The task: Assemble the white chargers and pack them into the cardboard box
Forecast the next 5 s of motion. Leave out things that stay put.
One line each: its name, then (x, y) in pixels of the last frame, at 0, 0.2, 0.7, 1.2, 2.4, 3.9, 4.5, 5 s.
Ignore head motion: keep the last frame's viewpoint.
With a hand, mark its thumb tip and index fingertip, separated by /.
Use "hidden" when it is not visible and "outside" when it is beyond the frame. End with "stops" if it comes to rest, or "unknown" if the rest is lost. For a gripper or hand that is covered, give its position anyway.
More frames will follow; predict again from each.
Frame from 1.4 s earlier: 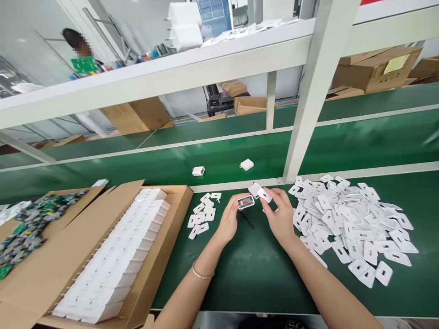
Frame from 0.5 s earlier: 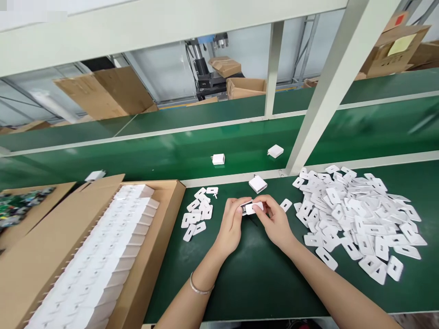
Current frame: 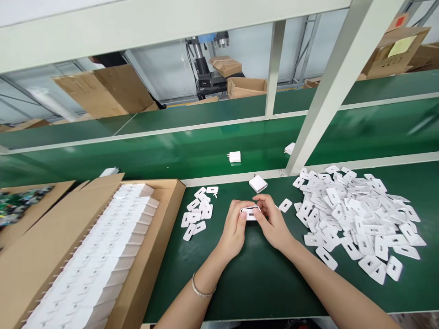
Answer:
white charger body: (248, 210) (247, 210) (247, 212) (249, 214) (240, 197) hidden hidden hidden
white slotted charger cover: (250, 214) (247, 213) (250, 212) (249, 216) (246, 197) hidden hidden hidden
white slotted charger cover: hidden (273, 207) (273, 207) (273, 207) hidden (269, 201) (273, 193) (289, 187)
left hand: (244, 210)/(254, 205) (238, 209)/(251, 204) (240, 207)/(252, 206) (245, 212)/(255, 209) (235, 194)/(237, 183) (169, 177)/(163, 176) (257, 189)/(260, 180) (248, 187)/(258, 182)
right hand: (254, 207)/(253, 201) (251, 210)/(248, 204) (250, 213)/(251, 209) (253, 207)/(245, 205) (258, 203)/(263, 183) (271, 202)/(272, 202) (277, 192)/(271, 188) (294, 186)/(287, 183)

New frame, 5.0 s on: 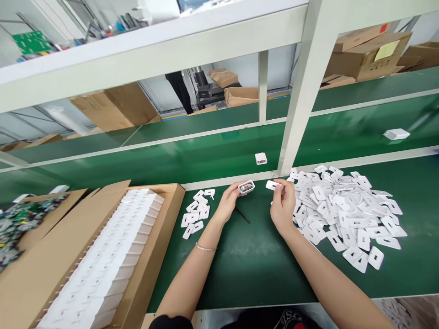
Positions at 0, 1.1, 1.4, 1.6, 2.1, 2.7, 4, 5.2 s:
white charger body: (246, 187) (243, 202) (243, 204) (245, 204) (244, 207) (243, 199) (132, 193) hidden
white slotted charger cover: (274, 186) (246, 201) (244, 208) (245, 208) (244, 210) (245, 206) hidden hidden
white charger body: (60, 190) (60, 190) (60, 190) (60, 190) (60, 190) (60, 190) (60, 190) (195, 162)
white slotted charger cover: (275, 201) (275, 201) (275, 201) (275, 201) (275, 201) (275, 201) (275, 201) (254, 201)
left hand: (240, 188)/(250, 183) (244, 202)/(246, 195) (242, 206)/(248, 197) (242, 207)/(250, 197) (240, 206)/(249, 202) (234, 198)/(242, 192) (168, 192)/(139, 187) (202, 170)/(197, 166)
right hand: (279, 185)/(274, 182) (250, 198)/(248, 196) (247, 200)/(243, 196) (246, 202)/(245, 197) (245, 202)/(244, 202) (248, 201)/(243, 190) (249, 196)/(248, 194) (254, 203)/(255, 197)

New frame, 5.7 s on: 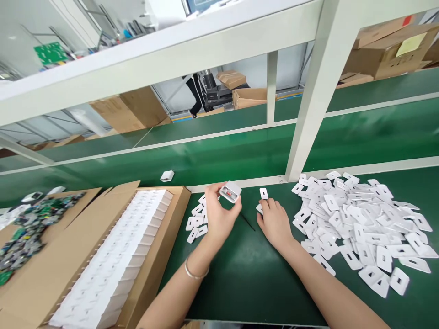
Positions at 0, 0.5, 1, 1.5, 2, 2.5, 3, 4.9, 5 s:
white charger body: (230, 192) (231, 217) (233, 212) (235, 218) (238, 214) (238, 217) (233, 225) hidden hidden
white slotted charger cover: (260, 208) (261, 201) (249, 210) (241, 219) (244, 219) (243, 222) (244, 223) hidden hidden
white slotted charger cover: (263, 193) (263, 193) (263, 193) (263, 193) (263, 193) (263, 193) (263, 193) (255, 207) (254, 208)
left hand: (236, 196)/(225, 183) (243, 214)/(232, 206) (240, 214)/(243, 203) (237, 215)/(243, 211) (239, 215)/(248, 207) (238, 217)/(247, 214) (234, 204)/(247, 198) (135, 258)/(141, 248) (146, 237)/(151, 231)
right hand: (262, 212)/(261, 206) (263, 204)/(263, 203) (249, 213)/(247, 205) (248, 214)/(244, 206) (247, 213)/(247, 208) (246, 217)/(247, 212) (246, 217)/(243, 206) (259, 210)/(256, 206) (258, 210)/(255, 207)

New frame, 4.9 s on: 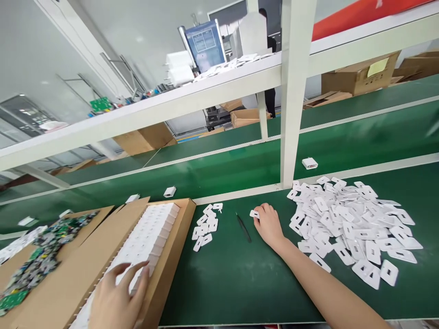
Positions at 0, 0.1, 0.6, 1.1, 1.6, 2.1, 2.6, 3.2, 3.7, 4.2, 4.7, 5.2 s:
white charger body: (169, 192) (169, 192) (186, 186) (199, 179) (235, 213) (237, 217) (242, 214) (242, 216) (244, 214) stops
white slotted charger cover: (254, 214) (253, 215) (253, 214) (253, 212) (258, 205) (255, 216) (247, 218) (246, 221) (248, 220) stops
left hand: (148, 264)/(152, 257) (157, 244)/(161, 240) (191, 189)/(183, 187) (204, 178)/(197, 177) (245, 215)/(231, 210) (248, 219)/(239, 212) (250, 224)/(245, 211) (241, 219)/(247, 211) (243, 215)/(251, 213) (243, 215)/(253, 213) (240, 214)/(249, 211) (239, 206)/(246, 201)
right hand: (258, 216)/(255, 213) (257, 217)/(254, 214) (256, 214)/(254, 212) (257, 214)/(254, 212) (257, 208)/(257, 204) (253, 218)/(252, 210) (247, 220)/(243, 212) (249, 212)/(245, 213) (249, 214)/(247, 211) (252, 213)/(250, 214) (247, 218)/(249, 213) (253, 209)/(254, 197)

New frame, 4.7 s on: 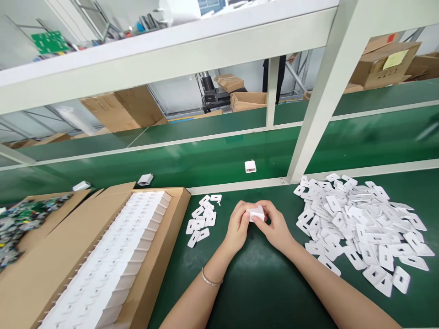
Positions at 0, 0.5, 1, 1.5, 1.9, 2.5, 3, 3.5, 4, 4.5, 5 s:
white charger body: (256, 212) (253, 212) (239, 203) (145, 258) (112, 311) (113, 318) stops
white slotted charger cover: (257, 217) (255, 218) (246, 202) (159, 249) hidden hidden hidden hidden hidden hidden hidden
white charger body: (145, 179) (145, 179) (145, 179) (145, 179) (145, 179) (145, 179) (231, 169) (244, 232) (221, 228) (233, 216) (231, 220)
white slotted charger cover: hidden hidden (279, 192) (258, 206) (256, 206) (257, 203) (257, 203) (257, 204) (256, 204) (246, 217) (243, 222)
left hand: (247, 211)/(256, 208) (245, 202)/(251, 196) (234, 197)/(238, 195) (150, 255)/(148, 247) (121, 304)/(126, 296) (212, 198)/(201, 190) (230, 171)/(223, 167) (241, 221)/(224, 217) (240, 221)/(228, 213) (245, 225)/(240, 213) (237, 220)/(243, 216)
right hand: (253, 215)/(255, 210) (260, 206)/(261, 192) (263, 207)/(268, 197) (259, 209)/(260, 205) (258, 207)/(258, 206) (257, 206)/(258, 199) (260, 206)/(260, 204) (258, 206)/(260, 204) (256, 205)/(257, 204) (248, 220)/(245, 212) (251, 216)/(243, 209)

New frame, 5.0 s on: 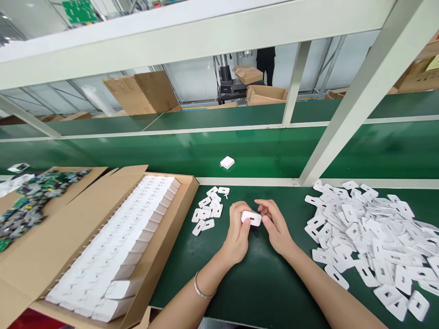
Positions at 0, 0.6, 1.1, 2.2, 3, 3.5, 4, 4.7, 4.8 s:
white charger body: (250, 218) (256, 216) (256, 219) (255, 209) (120, 280) (118, 276) (110, 290) (119, 289) (122, 286)
white slotted charger cover: (252, 219) (256, 219) (254, 221) (251, 209) (170, 238) hidden hidden hidden hidden
left hand: (246, 217)/(252, 213) (247, 211)/(258, 208) (251, 214)/(260, 214) (247, 209)/(242, 197) (144, 252)/(147, 228) (143, 256)/(142, 248) (121, 266)/(127, 251) (135, 277)/(147, 265) (136, 277)/(149, 263)
right hand: (260, 215)/(252, 206) (257, 214)/(254, 211) (259, 212)/(253, 214) (276, 205)/(281, 195) (280, 200)/(286, 192) (270, 206)/(272, 197) (270, 207)/(274, 196) (272, 206)/(273, 196) (275, 205)/(273, 196)

